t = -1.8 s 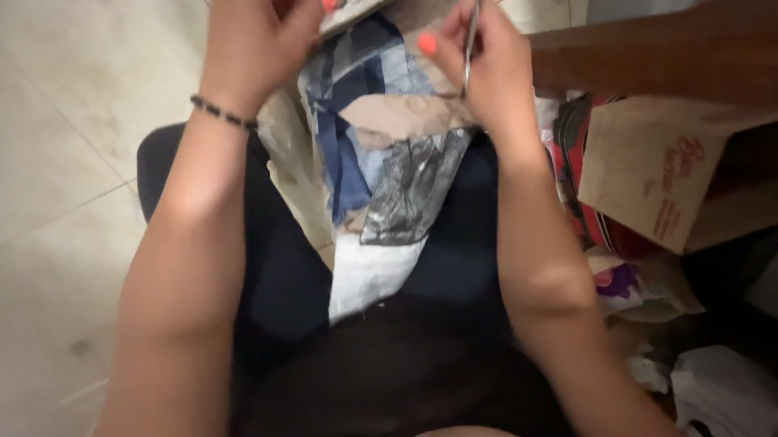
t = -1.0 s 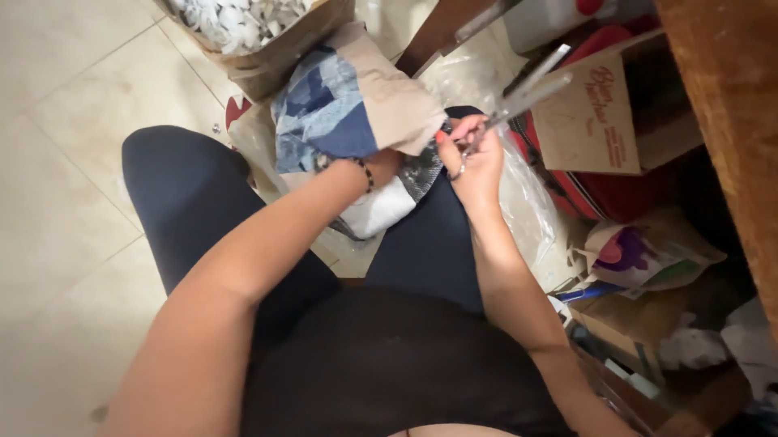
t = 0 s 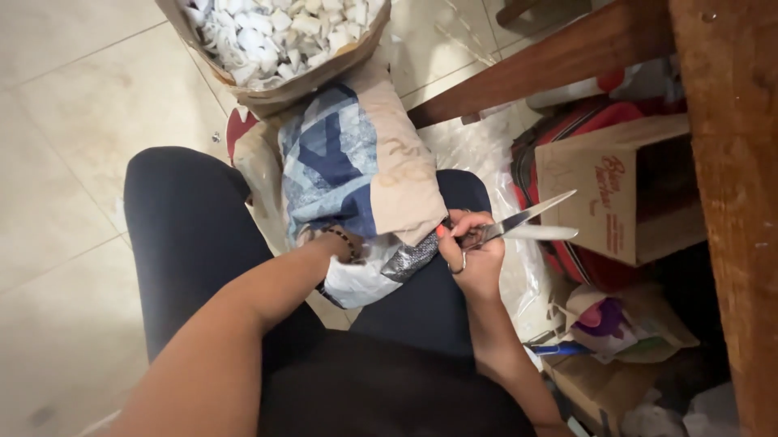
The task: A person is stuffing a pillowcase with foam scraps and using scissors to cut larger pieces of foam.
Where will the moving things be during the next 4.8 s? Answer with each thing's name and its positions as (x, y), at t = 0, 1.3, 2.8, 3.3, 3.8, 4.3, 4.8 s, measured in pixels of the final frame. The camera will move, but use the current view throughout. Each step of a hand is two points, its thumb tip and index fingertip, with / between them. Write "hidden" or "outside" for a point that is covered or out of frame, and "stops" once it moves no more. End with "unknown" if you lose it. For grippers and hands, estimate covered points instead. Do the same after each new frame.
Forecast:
metal scissors: (498, 228) (478, 209) outside outside outside outside outside
blue and beige patchwork pillowcase: (361, 182) (354, 196) (311, 142) stops
left hand: (356, 203)/(357, 201) (354, 204)/(362, 185) outside outside outside outside outside
right hand: (439, 227)/(459, 233) (434, 217)/(445, 217) outside outside outside (279, 37)/(281, 35) outside/(311, 28)

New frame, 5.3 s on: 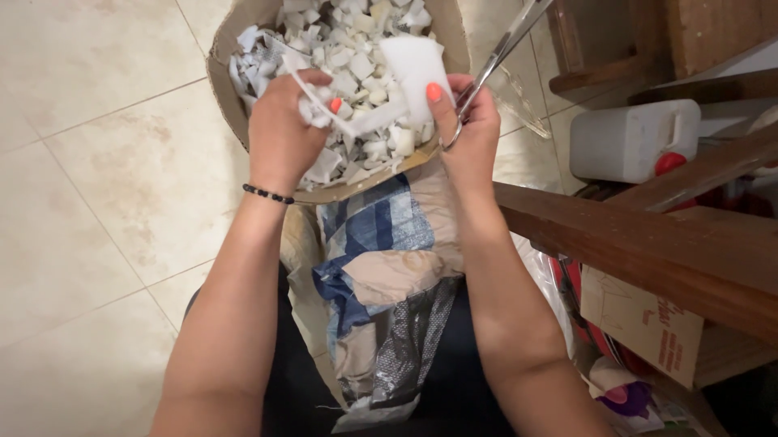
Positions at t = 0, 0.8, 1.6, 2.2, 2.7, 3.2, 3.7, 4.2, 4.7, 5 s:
metal scissors: (484, 75) (422, 90) (388, 124) (383, 117) (387, 107) (377, 131) (380, 127) (372, 119) (369, 139) (368, 132)
handful of white foam scraps: (371, 103) (345, 126) (315, 108) (325, 106) (309, 96) (314, 113) (299, 95) (317, 103) (308, 111) (311, 111)
left hand: (331, 108)/(328, 80) (346, 132)/(351, 103) (309, 100)/(312, 87) (330, 92)/(317, 98) (307, 85)/(304, 91) (318, 103)/(299, 112) (299, 81)/(294, 91) (326, 90)/(314, 99) (315, 100)/(309, 105) (319, 102)/(304, 107)
right hand: (433, 89)/(443, 82) (389, 131)/(397, 113) (383, 167)/(412, 170) (375, 161)/(381, 168) (375, 148)/(389, 163) (367, 173)/(397, 175) (378, 169)/(380, 182) (358, 158)/(375, 172) (362, 184)/(385, 185) (365, 174)/(392, 179)

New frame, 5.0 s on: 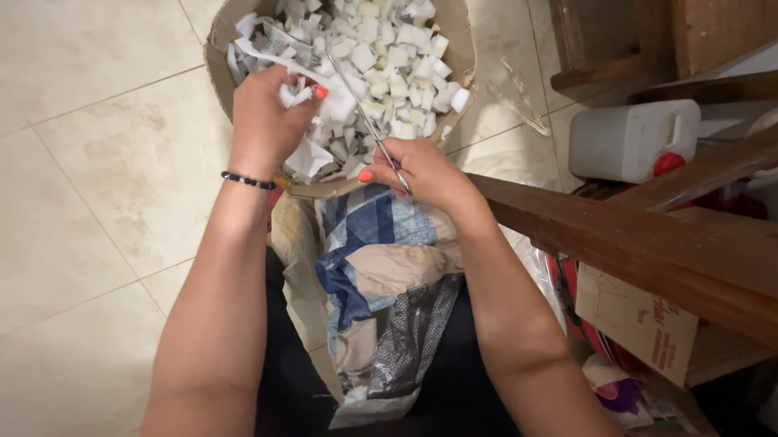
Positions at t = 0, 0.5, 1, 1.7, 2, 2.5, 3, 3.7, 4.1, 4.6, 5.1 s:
metal scissors: (368, 125) (360, 131) (371, 125) (430, 87) (449, 84) (425, 81) (454, 72) (373, 126) (375, 117) (367, 124) (364, 134)
handful of white foam scraps: (310, 103) (307, 95) (302, 95) (348, 133) (311, 115) (344, 121) (355, 120) (314, 100) (303, 93) (310, 97) (303, 90)
left hand: (318, 94)/(303, 99) (321, 84)/(308, 83) (314, 87)/(312, 88) (360, 142)/(358, 134) (345, 86)/(333, 96) (369, 98)/(366, 80) (368, 110)/(355, 85) (340, 92)/(317, 70) (319, 82)/(295, 50) (340, 89)/(322, 61) (323, 69)/(309, 51)
right hand: (364, 168)/(392, 174) (356, 183)/(375, 185) (365, 159)/(383, 173) (388, 110)/(394, 111) (406, 102)/(415, 77) (380, 114)/(382, 108) (400, 99)/(401, 97) (363, 170)/(381, 171) (368, 161)/(385, 173) (358, 171)/(383, 174) (354, 184)/(374, 177)

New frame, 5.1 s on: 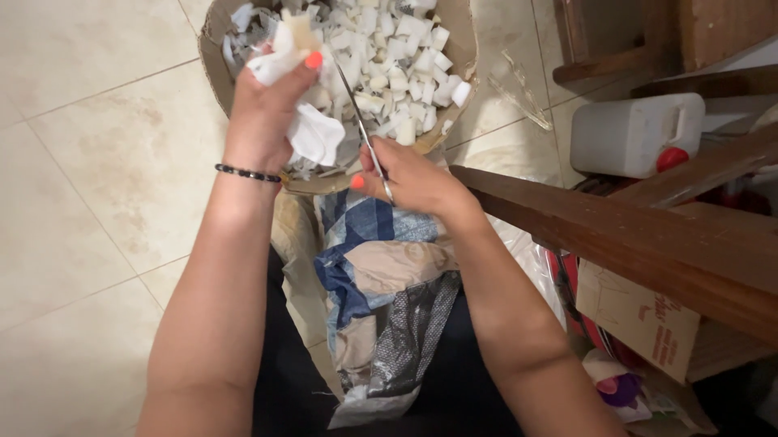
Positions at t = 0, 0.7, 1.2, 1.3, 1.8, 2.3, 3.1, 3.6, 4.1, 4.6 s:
metal scissors: (362, 129) (359, 120) (374, 113) (373, 108) (371, 125) (376, 122) (372, 104) (363, 123) (380, 119) (372, 115)
handful of white foam scraps: (300, 83) (306, 83) (327, 96) (316, 92) (317, 99) (295, 73) (293, 91) (315, 94) (313, 76) (316, 79)
left hand: (320, 61)/(306, 42) (315, 56)/(307, 56) (350, 79)/(328, 62) (339, 72)/(318, 57) (333, 107)/(320, 74) (317, 70)/(301, 52) (318, 69)/(304, 64) (329, 72)/(312, 53) (327, 74)/(314, 57) (331, 70)/(324, 58)
right hand: (352, 179)/(373, 172) (343, 165)/(365, 171) (364, 153)/(377, 161) (375, 149)/(380, 163) (359, 178)/(393, 166) (360, 169)/(384, 170) (365, 150)/(377, 164) (348, 168)/(370, 168) (361, 169)/(388, 162) (353, 154)/(375, 164)

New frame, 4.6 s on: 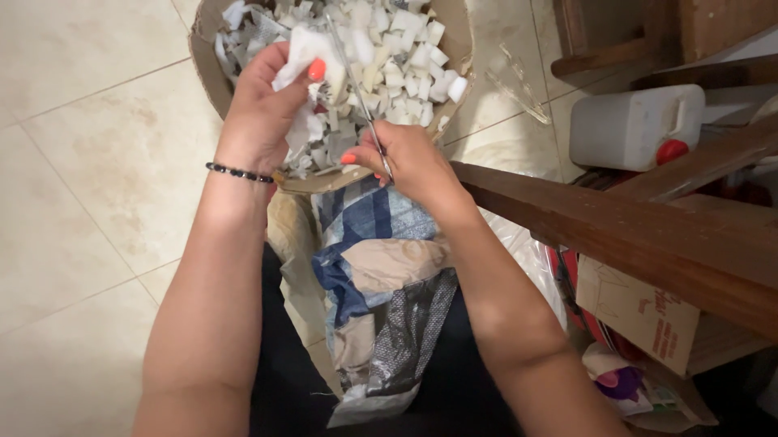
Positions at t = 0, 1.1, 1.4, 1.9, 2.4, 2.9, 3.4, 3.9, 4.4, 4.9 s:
metal scissors: (366, 112) (362, 108) (365, 120) (357, 119) (365, 119) (362, 121) (363, 114) (378, 109) (370, 124) (358, 127)
handful of white foam scraps: (308, 75) (294, 69) (311, 87) (308, 83) (312, 91) (324, 90) (324, 89) (319, 83) (326, 99) (317, 84)
left hand: (322, 67)/(316, 54) (309, 57)/(287, 45) (327, 83)/(319, 63) (320, 80)/(297, 62) (320, 85)/(292, 72) (322, 73)/(308, 54) (320, 81)/(312, 56) (318, 70)/(307, 50) (326, 85)/(319, 67) (321, 81)/(313, 60)
right hand: (348, 152)/(370, 161) (353, 149)/(371, 162) (352, 175)/(379, 164) (346, 163)/(377, 166) (353, 155)/(377, 167) (342, 173)/(371, 155) (347, 153)/(372, 162) (359, 155)/(386, 157) (349, 162)/(380, 165) (344, 180)/(364, 171)

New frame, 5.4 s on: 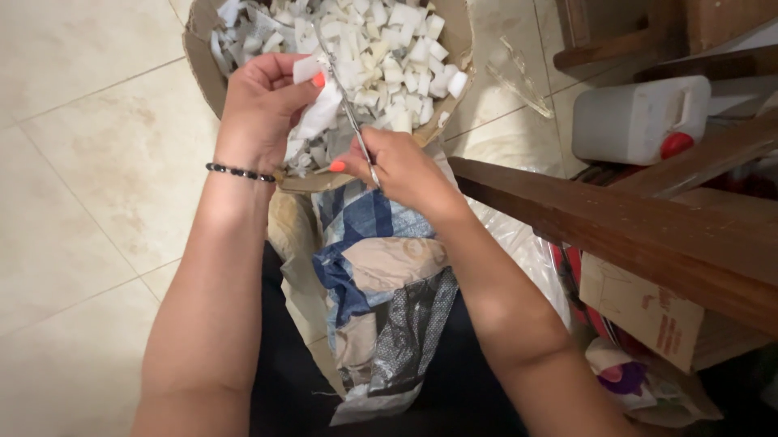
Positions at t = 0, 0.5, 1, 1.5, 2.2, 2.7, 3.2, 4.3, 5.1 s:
metal scissors: (350, 114) (358, 117) (355, 123) (351, 108) (435, 65) (462, 212) (471, 291) (557, 324) (588, 342)
blue and beige patchwork pillowcase: (384, 282) (384, 282) (384, 282) (384, 282) (384, 282) (384, 282) (400, 282) (409, 278) (413, 309)
handful of white foam scraps: (316, 95) (323, 94) (260, 41) (315, 68) hidden hidden hidden hidden hidden
left hand: (324, 85)/(317, 67) (324, 94)/(314, 75) (271, 42)/(256, 31) (329, 73)/(315, 59) (305, 88)/(300, 41) (344, 245)/(332, 259) (401, 333)/(394, 309) (439, 267)/(437, 260) (405, 334)/(411, 308)
right hand: (336, 161)/(365, 167) (341, 150)/(365, 165) (356, 162)/(350, 183) (339, 150)/(354, 165) (419, 89)/(399, 111) (420, 250)/(440, 230) (422, 334)/(454, 309) (496, 369)/(521, 346) (510, 358)/(537, 338)

